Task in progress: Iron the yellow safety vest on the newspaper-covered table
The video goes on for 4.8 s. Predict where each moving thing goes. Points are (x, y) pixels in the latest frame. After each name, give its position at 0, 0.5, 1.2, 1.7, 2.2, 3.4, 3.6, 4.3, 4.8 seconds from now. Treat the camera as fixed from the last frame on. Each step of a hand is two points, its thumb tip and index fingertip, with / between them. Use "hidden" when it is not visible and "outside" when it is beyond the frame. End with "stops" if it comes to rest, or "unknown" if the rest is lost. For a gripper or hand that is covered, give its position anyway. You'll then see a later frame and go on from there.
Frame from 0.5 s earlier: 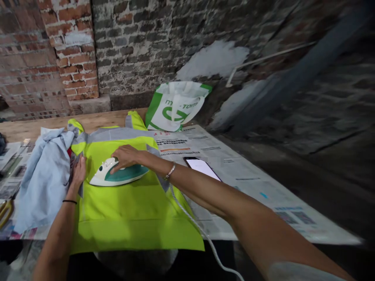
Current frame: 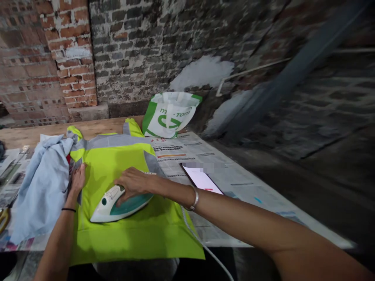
white and teal iron: (121, 205) (126, 161) (126, 153) (127, 176) (123, 187) (126, 152) (126, 161) (129, 198) (116, 169)
left hand: (82, 164)/(87, 165) (83, 166)/(87, 165) (86, 167)/(89, 165) (86, 166)/(88, 165) (85, 166)/(88, 166) (93, 171)/(91, 167) (91, 169)/(91, 167) (87, 168)/(89, 165) (87, 167)/(85, 162)
right hand: (119, 202)/(121, 192) (114, 156)/(123, 150) (115, 149)/(123, 144) (118, 175)/(123, 168) (113, 185)/(120, 175) (115, 148)/(124, 143) (117, 158)/(124, 152) (120, 197)/(127, 186) (102, 164)/(111, 158)

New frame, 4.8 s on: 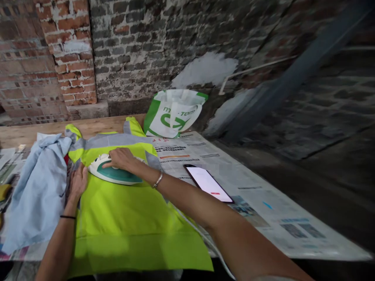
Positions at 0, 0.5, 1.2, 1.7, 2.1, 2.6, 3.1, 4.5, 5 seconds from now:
white and teal iron: (116, 172) (125, 151) (129, 181) (130, 202) (130, 199) (120, 180) (117, 154) (127, 149) (128, 164)
left hand: (85, 169)/(83, 164) (95, 177)/(89, 168) (91, 172)/(89, 167) (91, 173)/(88, 169) (125, 245)/(129, 239) (136, 242)/(139, 239) (134, 243)/(137, 235) unknown
right hand: (101, 166)/(111, 159) (112, 144)/(122, 138) (122, 181)/(126, 172) (122, 200)/(129, 187) (119, 199)/(125, 187) (105, 175)/(115, 166) (105, 149)/(113, 142) (117, 146)/(124, 139) (119, 162)/(126, 156)

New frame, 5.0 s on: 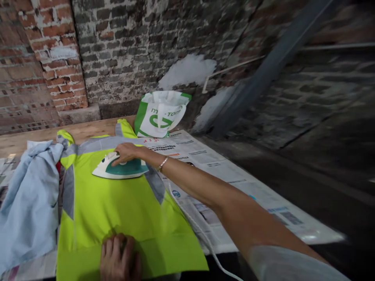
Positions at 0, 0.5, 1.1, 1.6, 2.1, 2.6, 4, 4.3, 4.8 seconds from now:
white and teal iron: (121, 168) (124, 212) (114, 163) (121, 160) (117, 204) (107, 167) (122, 180) (121, 156) (124, 168)
right hand: (112, 167)/(118, 160) (111, 211)/(120, 196) (101, 157)/(111, 151) (109, 155)/(118, 150) (106, 203)/(114, 190) (94, 162)/(103, 155) (109, 176)/(118, 168) (110, 151)/(118, 145) (113, 167)/(121, 160)

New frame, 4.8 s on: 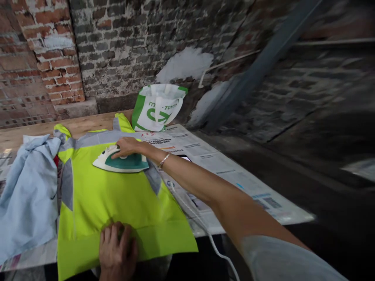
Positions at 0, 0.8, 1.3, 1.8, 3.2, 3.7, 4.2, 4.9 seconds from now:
white and teal iron: (121, 162) (117, 174) (115, 151) (118, 185) (121, 165) (126, 203) (116, 163) (117, 163)
right hand: (111, 160)/(119, 154) (103, 168)/(114, 161) (104, 146)/(114, 140) (109, 184)/(116, 175) (108, 160)/(119, 154) (114, 200)/(123, 188) (104, 159)/(113, 151) (107, 160)/(115, 154)

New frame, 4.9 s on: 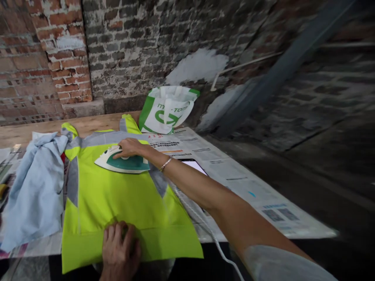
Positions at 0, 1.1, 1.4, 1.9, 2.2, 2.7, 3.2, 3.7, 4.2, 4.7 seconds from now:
white and teal iron: (122, 162) (115, 163) (120, 150) (127, 188) (128, 207) (112, 179) (117, 152) (123, 161) (128, 200) (117, 156)
left hand: (131, 236)/(135, 227) (82, 185)/(82, 176) (83, 184)/(83, 176) (82, 182)/(82, 174) (80, 181)/(82, 174) (80, 182)/(81, 174) (86, 184)/(81, 175) stops
right hand: (113, 159)/(121, 152) (101, 155)/(111, 149) (109, 144)/(120, 138) (120, 187)/(125, 178) (119, 204)/(125, 193) (98, 174)/(108, 165) (106, 144)/(114, 139) (114, 159)/(120, 153) (117, 200)/(127, 187) (103, 147)/(115, 143)

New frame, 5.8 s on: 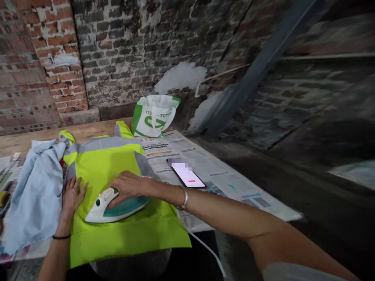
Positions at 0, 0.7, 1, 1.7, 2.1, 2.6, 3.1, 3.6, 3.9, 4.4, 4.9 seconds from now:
white and teal iron: (117, 207) (116, 153) (117, 153) (123, 196) (114, 167) (111, 155) (116, 188) (118, 176) (116, 156) (117, 159) (122, 197)
right hand: (109, 208)/(115, 196) (106, 150)/(113, 144) (106, 150)/(113, 145) (114, 195)/(120, 184) (102, 162)/(111, 157) (100, 149)/(109, 145) (107, 189)/(113, 179) (108, 175)/(116, 166) (106, 153)/(113, 147) (107, 158)/(114, 152) (114, 196)/(119, 186)

